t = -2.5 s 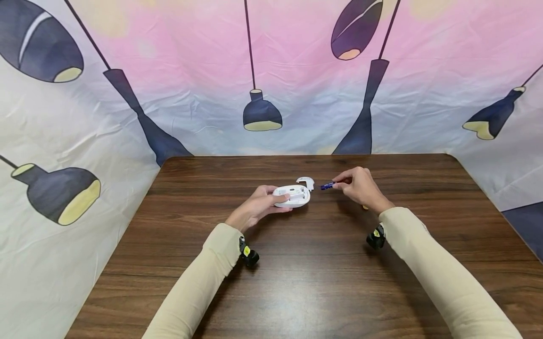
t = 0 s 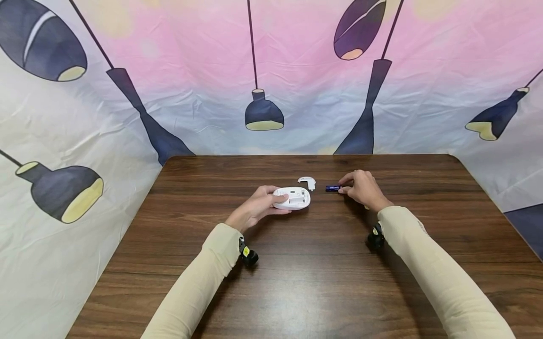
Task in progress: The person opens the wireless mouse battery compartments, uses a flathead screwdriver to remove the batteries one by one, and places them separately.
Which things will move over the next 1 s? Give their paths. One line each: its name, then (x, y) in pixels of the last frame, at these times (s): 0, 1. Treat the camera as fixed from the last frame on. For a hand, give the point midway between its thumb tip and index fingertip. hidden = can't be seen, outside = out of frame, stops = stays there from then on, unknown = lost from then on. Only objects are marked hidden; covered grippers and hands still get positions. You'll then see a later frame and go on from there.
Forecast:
white wireless mouse: (292, 198) (285, 207)

